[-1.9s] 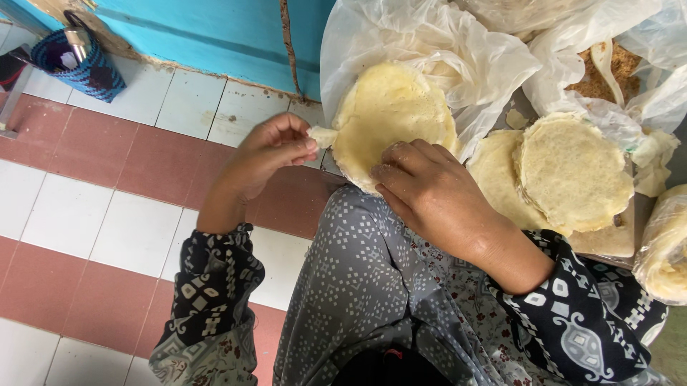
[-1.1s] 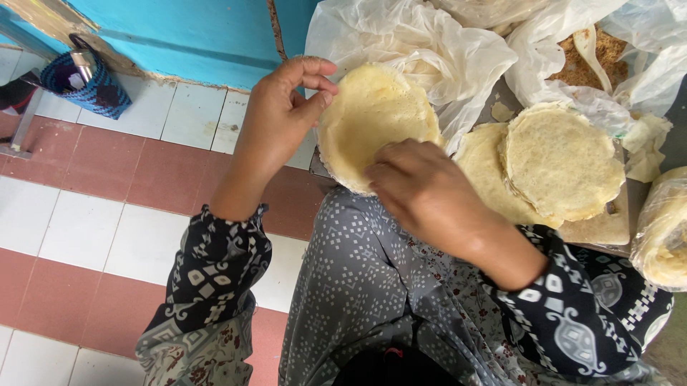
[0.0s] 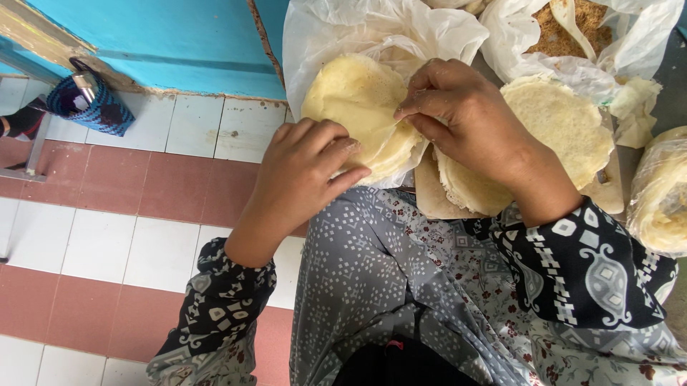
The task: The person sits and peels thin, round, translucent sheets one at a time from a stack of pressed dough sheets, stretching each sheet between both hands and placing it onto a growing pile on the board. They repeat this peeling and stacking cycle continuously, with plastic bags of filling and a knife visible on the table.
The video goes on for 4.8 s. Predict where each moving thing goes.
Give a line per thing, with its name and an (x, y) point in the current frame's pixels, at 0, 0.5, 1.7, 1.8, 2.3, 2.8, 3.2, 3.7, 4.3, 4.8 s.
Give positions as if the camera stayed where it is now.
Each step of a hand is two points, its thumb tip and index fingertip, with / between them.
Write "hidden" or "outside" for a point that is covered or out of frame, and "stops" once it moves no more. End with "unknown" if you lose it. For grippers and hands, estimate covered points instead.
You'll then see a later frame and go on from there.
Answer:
thin round dough sheet: (354, 105) (355, 102) (365, 127) (365, 127) (365, 127) (365, 127) (365, 127) hidden hidden hidden
thin round dough sheet: (560, 127) (560, 127) (533, 127) (533, 125) (552, 132) outside (466, 202) (367, 114) (371, 113) (364, 127)
left hand: (362, 170)/(351, 152) (362, 156)/(358, 147) (483, 162)/(473, 150) (489, 148)/(470, 156) (503, 164)/(493, 147) (515, 159)/(506, 137) (445, 183)/(467, 165) (346, 100)/(347, 85) (336, 71)/(329, 61) (326, 112)/(319, 91)
right hand: (408, 124)/(399, 111) (410, 119)/(401, 108) (526, 168)/(530, 160) (535, 159)/(537, 156) (643, 112)/(642, 116) outside (554, 145)/(542, 145) (407, 87)/(401, 65) (411, 76)/(411, 72) (512, 121)/(513, 112)

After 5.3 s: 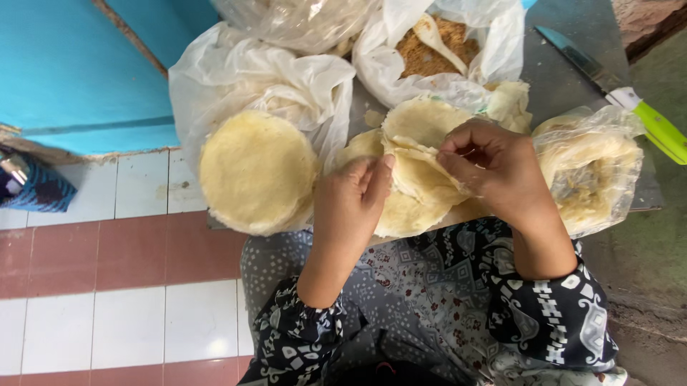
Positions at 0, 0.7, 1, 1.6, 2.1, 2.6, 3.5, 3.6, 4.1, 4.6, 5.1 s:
layered round dough sheets: (429, 145) (432, 157) (422, 156) (593, 96) (600, 110) (459, 153) (457, 151) stops
thin round dough sheet: hidden hidden hidden hidden hidden hidden (412, 170) (393, 161) (374, 175) (369, 157) (370, 178)
left hand: (392, 157)/(389, 168) (401, 158)/(403, 158) (386, 152)/(393, 155) (390, 160)/(380, 160) (423, 200)/(419, 182) (415, 191)/(412, 182) (371, 153)/(379, 155) (348, 152)/(356, 152) (366, 160)/(371, 153) (363, 189)/(350, 150) (375, 198)/(370, 183)
right hand: (443, 157)/(443, 152) (436, 167)/(442, 142) (436, 165)/(433, 154) (654, 96)/(635, 87) outside/(678, 74) (449, 171)/(449, 148) (458, 115)/(451, 107) (442, 118)/(434, 113) (417, 154)/(416, 145) (386, 199)/(394, 175) (396, 195)/(389, 176)

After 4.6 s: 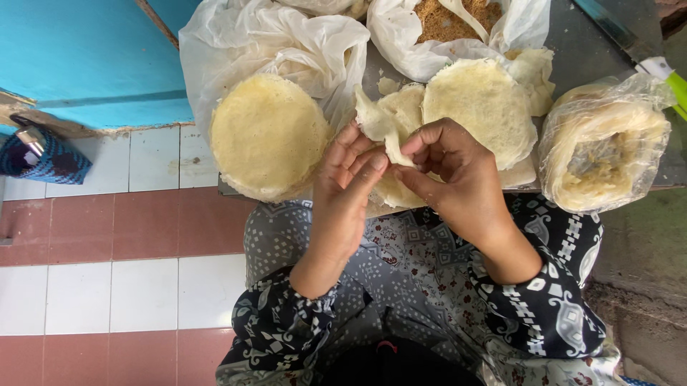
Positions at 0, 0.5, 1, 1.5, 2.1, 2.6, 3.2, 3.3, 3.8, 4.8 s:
thin round dough sheet: (382, 129) (383, 151) (379, 151) (376, 142) (394, 142) (405, 179) (394, 198) (393, 206) (388, 201) (169, 216)
left hand: (375, 162)/(363, 121) (388, 171)/(382, 156) (385, 167)/(378, 155) (378, 163)/(368, 147) (353, 163)/(346, 138) (381, 174)/(389, 166) (375, 206)/(372, 178) (374, 207)/(380, 187) (376, 217)/(364, 210) (135, 206)/(130, 204)
right hand: (398, 173)/(408, 148) (409, 169)/(403, 149) (403, 160)/(401, 150) (401, 159)/(398, 141) (447, 106)/(445, 105) (423, 140)/(411, 129) (416, 187)/(418, 174) (414, 192)/(416, 180) (397, 209)/(394, 192) (646, 52)/(621, 41)

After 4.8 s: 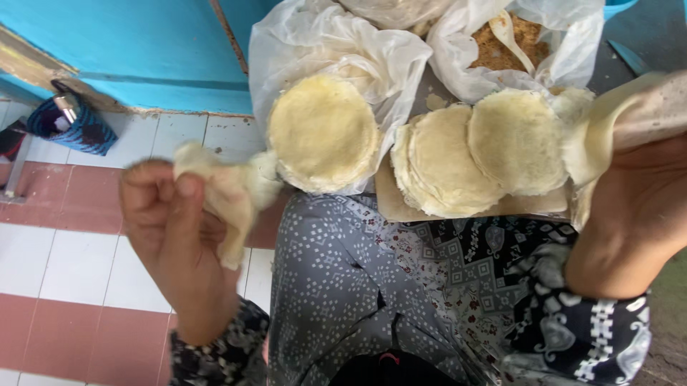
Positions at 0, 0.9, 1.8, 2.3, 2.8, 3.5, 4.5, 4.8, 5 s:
thin round dough sheet: (231, 195) (331, 242) (329, 128) (325, 128) (324, 120) (313, 128) (308, 123) (329, 129) (329, 129)
thin round dough sheet: (617, 123) (507, 133) stops
left hand: (206, 181)/(200, 179) (302, 229)/(317, 201) (302, 104)/(297, 94) (294, 93)/(281, 79) (292, 88)/(284, 51) (286, 97)/(259, 54) (277, 91)/(263, 63) (333, 125)/(318, 90) (331, 130)/(316, 93)
right hand: outside/(667, 101) (382, 214)/(369, 211) (360, 89)/(363, 92) (349, 96)/(351, 91) (353, 87)/(343, 71) (349, 178)/(340, 159) (347, 175)/(343, 166) (401, 119)/(408, 118) (368, 129)/(377, 119)

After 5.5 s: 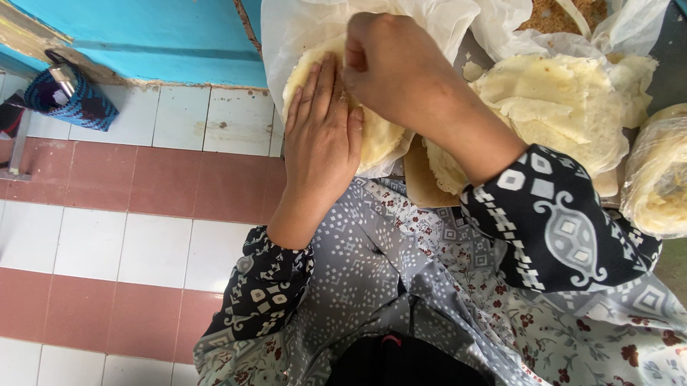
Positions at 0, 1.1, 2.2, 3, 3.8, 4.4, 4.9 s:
thin round dough sheet: (556, 109) (556, 109) (556, 109) (556, 109) (547, 113) (492, 134) (351, 159)
left hand: (354, 110)/(340, 71) (369, 111)/(360, 66) (369, 115)/(360, 70) (407, 134)/(387, 79) (500, 119)/(520, 67) (453, 93)/(448, 91) (374, 133)/(362, 133)
right hand: (355, 70)/(361, 62) (395, 92)/(390, 78) (388, 77)/(381, 69) (536, 141)/(544, 132) (532, 114)/(536, 102) (524, 123)/(523, 80) (387, 130)/(370, 91)

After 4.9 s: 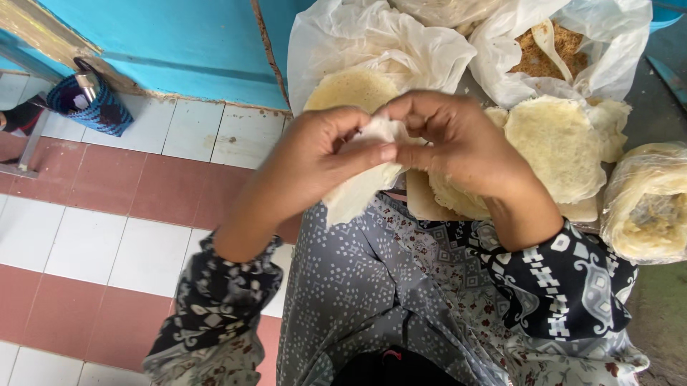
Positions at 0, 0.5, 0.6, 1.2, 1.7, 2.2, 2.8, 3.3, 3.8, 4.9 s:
layered round dough sheets: (555, 148) (555, 148) (555, 148) (555, 148) (555, 148) (555, 148) (555, 148) (555, 148) (555, 148) (545, 159)
thin round dough sheet: (363, 172) (325, 93) (319, 93) (363, 236) (404, 264) (384, 236) (387, 260) (367, 72) (360, 115) (359, 141)
left hand: (384, 151)/(373, 151) (310, 61)/(307, 59) (310, 52)/(306, 51) (350, 194)/(367, 185) (375, 260)/(389, 254) (359, 220)/(378, 213) (400, 265)/(394, 236) (311, 81)/(312, 76) (328, 162)/(332, 153) (484, 231)/(486, 207)
right hand: (395, 151)/(382, 116) (400, 76)/(380, 60) (384, 74)/(375, 52) (397, 240)/(400, 221) (433, 248)/(424, 238) (426, 243)/(420, 213) (402, 255)/(380, 205) (434, 68)/(429, 57) (412, 161)/(398, 149) (529, 188)/(536, 180)

